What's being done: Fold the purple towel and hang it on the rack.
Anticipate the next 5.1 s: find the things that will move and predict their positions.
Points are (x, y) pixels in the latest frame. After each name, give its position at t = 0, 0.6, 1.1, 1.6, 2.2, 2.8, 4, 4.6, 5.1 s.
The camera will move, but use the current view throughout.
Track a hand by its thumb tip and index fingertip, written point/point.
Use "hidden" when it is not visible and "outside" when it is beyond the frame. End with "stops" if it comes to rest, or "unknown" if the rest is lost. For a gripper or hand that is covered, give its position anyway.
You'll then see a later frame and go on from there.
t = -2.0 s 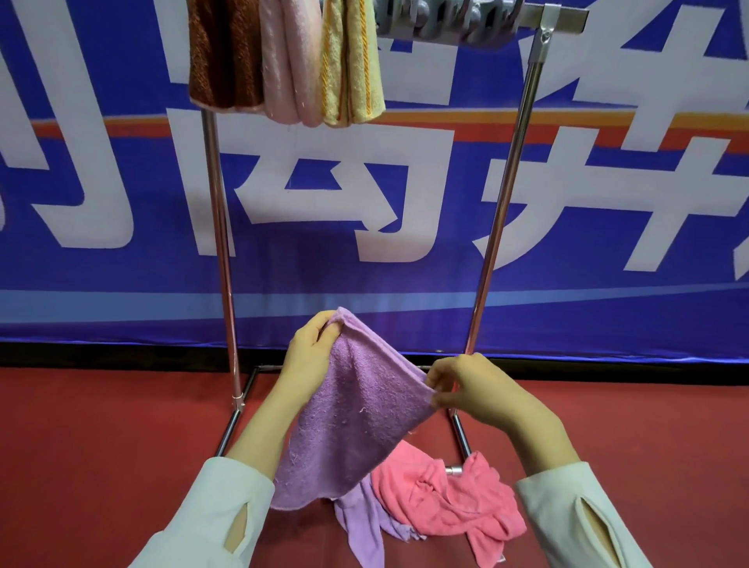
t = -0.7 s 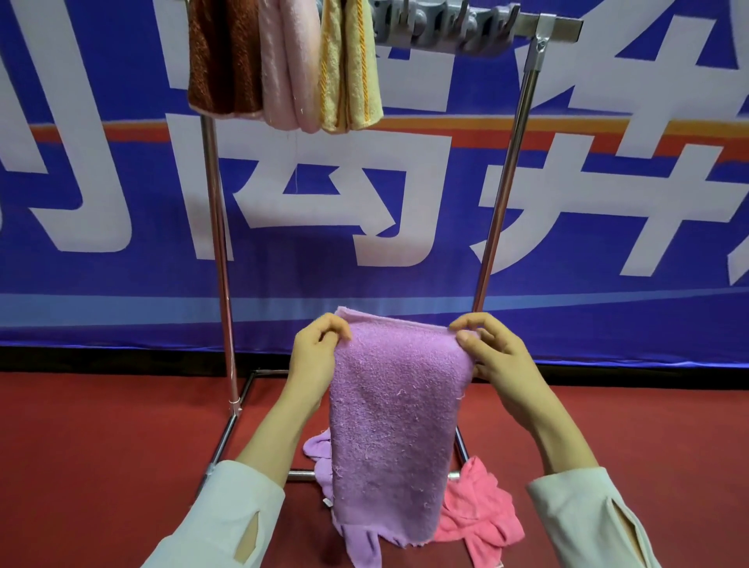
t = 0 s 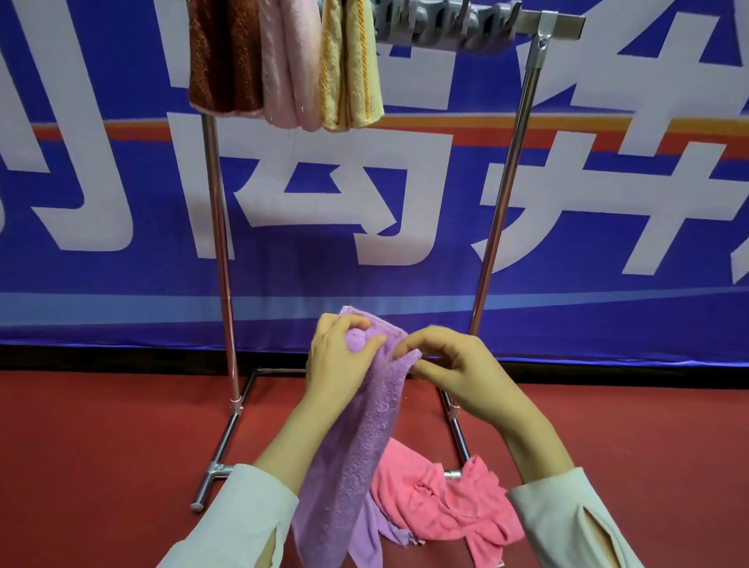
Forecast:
purple towel: (356, 438) (405, 450) (411, 445) (392, 443) (404, 432) (418, 421) (410, 412) (398, 398) (396, 403)
left hand: (379, 335)/(371, 326) (408, 348)/(392, 344) (419, 364)/(399, 341) (392, 366)/(383, 342) (404, 342)/(389, 324) (427, 385)/(416, 329) (416, 367)/(421, 352) (385, 343)/(387, 340) (393, 351)/(384, 324)
right hand: (404, 365)/(395, 360) (405, 354)/(411, 343) (412, 353)/(433, 343) (472, 307)/(490, 309) (417, 365)/(406, 337) (428, 326)/(409, 317) (471, 340)/(449, 341) (410, 348)/(417, 314) (412, 337)/(408, 336)

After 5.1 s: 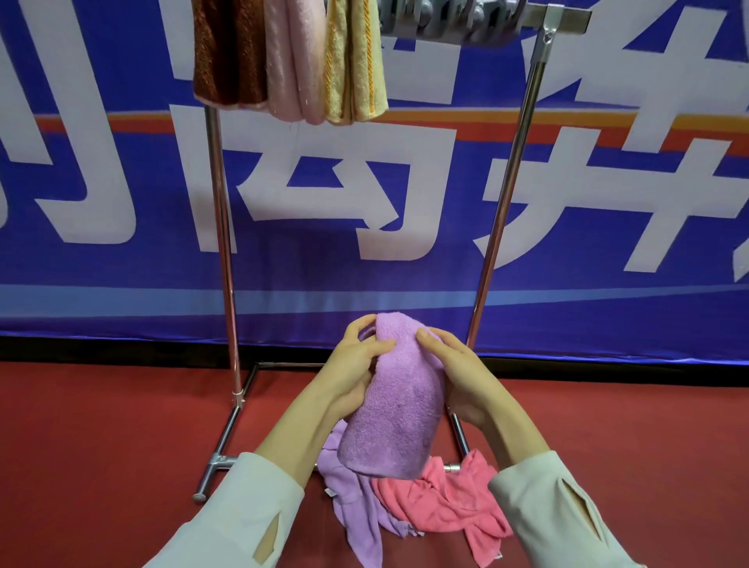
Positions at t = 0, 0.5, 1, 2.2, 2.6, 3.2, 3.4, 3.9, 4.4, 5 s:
purple towel: (398, 396) (402, 396) (408, 402) (404, 398) (391, 360) (378, 365) (381, 372) (382, 403) (401, 394) (424, 374)
left hand: (396, 344)/(386, 317) (391, 350)/(374, 311) (403, 350)/(382, 325) (405, 339)/(408, 336) (379, 313)/(388, 315) (351, 297)/(355, 296) (344, 304)/(352, 306) (380, 309)/(370, 325) (395, 369)/(393, 319) (413, 333)/(396, 324)
right hand: (414, 331)/(410, 330) (417, 337)/(415, 324) (421, 344)/(414, 333) (422, 346)/(424, 297) (399, 348)/(402, 351) (406, 361)/(391, 363) (396, 362)/(382, 365) (402, 342)/(405, 309) (406, 375)/(420, 319) (430, 319)/(430, 308)

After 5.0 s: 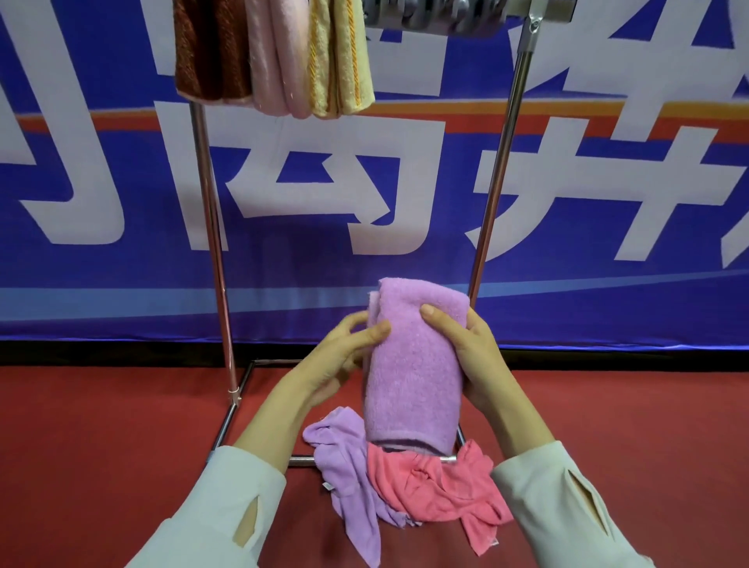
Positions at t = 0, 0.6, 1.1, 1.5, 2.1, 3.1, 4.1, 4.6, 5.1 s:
purple towel: (414, 365) (404, 357) (397, 357) (394, 359) (377, 351) (376, 358) (383, 335) (374, 346) (406, 343)
left hand: (402, 326)/(387, 317) (407, 349)/(399, 328) (382, 322)/(400, 338) (372, 315)/(408, 342) (366, 338)/(375, 345) (384, 340)/(397, 339) (377, 338)/(387, 348) (369, 333)/(387, 332) (393, 373)/(403, 325)
right hand: (419, 311)/(420, 300) (423, 312)/(442, 327) (407, 334)/(399, 341) (395, 339)/(393, 337) (425, 340)/(422, 335) (390, 357)/(391, 364) (360, 356)/(373, 366) (421, 306)/(415, 343) (420, 315)/(412, 312)

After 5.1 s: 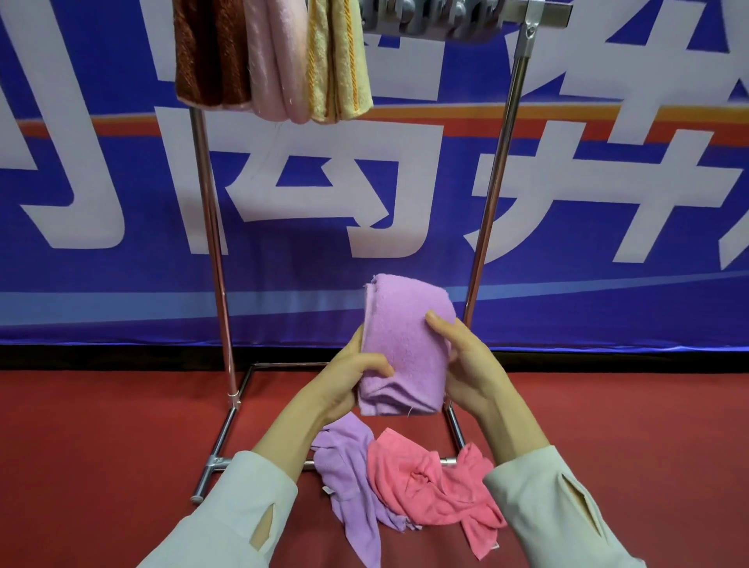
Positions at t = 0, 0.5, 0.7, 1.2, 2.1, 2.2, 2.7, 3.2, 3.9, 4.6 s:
purple towel: (405, 345) (421, 356) (410, 366) (412, 380) (372, 359) (370, 338) (375, 169) (398, 79) (396, 60) (395, 59)
left hand: (392, 376)/(401, 328) (418, 366)/(422, 335) (401, 325)/(399, 315) (413, 330)/(418, 353) (382, 319)/(394, 318) (383, 302)/(393, 305) (395, 96)/(405, 111) outside outside (385, 74)/(395, 88)
right hand: (419, 318)/(411, 315) (430, 315)/(439, 306) (416, 329)/(420, 322) (423, 324)/(415, 316) (443, 300)/(444, 323) (428, 268)/(418, 273) (410, 67)/(371, 85) (424, 12)/(419, 14) outside/(402, 2) (421, 56)/(420, 43)

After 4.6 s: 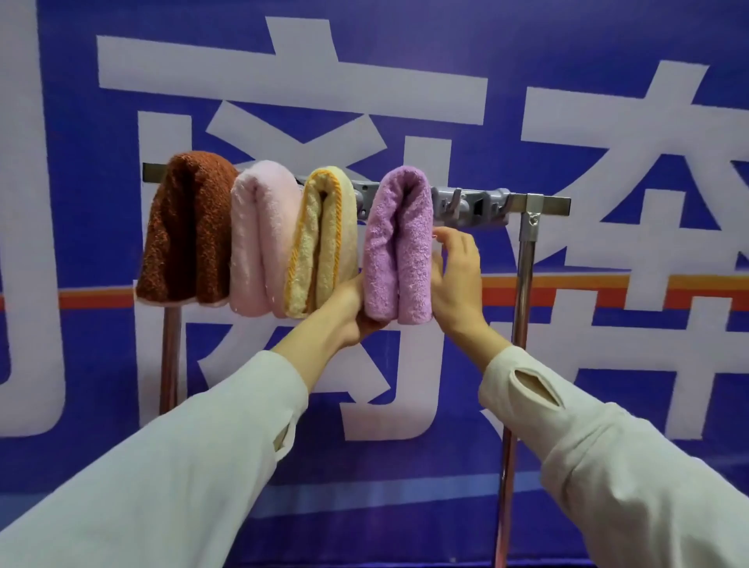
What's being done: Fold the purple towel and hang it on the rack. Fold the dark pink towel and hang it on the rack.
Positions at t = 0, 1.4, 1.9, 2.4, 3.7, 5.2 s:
left hand: (387, 263)/(398, 274) (394, 302)/(392, 283) (355, 410)/(355, 363) outside outside outside
right hand: (428, 249)/(425, 235) (411, 313)/(400, 281) (432, 390)/(427, 344) outside outside outside

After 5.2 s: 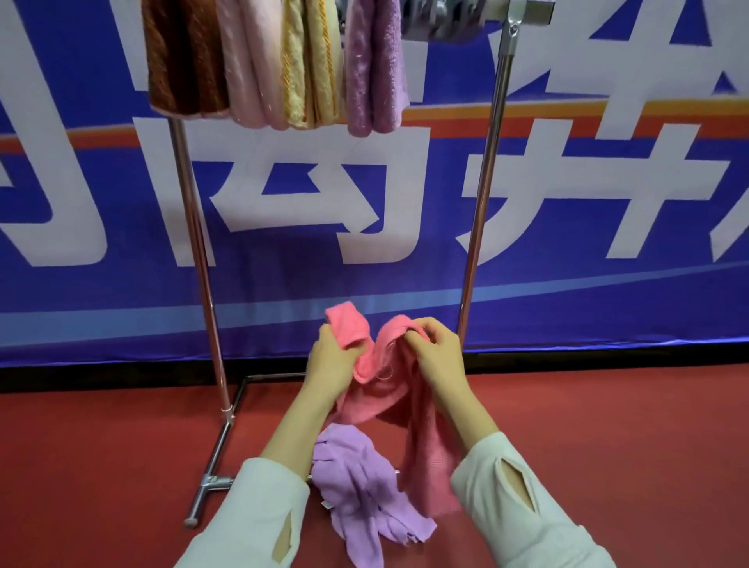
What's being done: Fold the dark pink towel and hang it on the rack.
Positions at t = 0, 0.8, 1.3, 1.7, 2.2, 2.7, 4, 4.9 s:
dark pink towel: (400, 392) (374, 384) (397, 427) (357, 423) (373, 422) (385, 432) (394, 411) (380, 411)
left hand: (370, 345)/(349, 334) (324, 311)/(333, 309) (390, 347)/(388, 331) (331, 326)/(342, 316) (347, 303)/(352, 312) (380, 333)/(380, 336) (399, 350)/(394, 362) (386, 282)/(393, 290)
right hand: (405, 334)/(402, 335) (431, 373)/(426, 372) (384, 325)/(374, 326) (416, 343)/(408, 340) (411, 314)/(411, 315) (403, 311)/(416, 332) (462, 285)/(463, 297) (400, 307)/(417, 312)

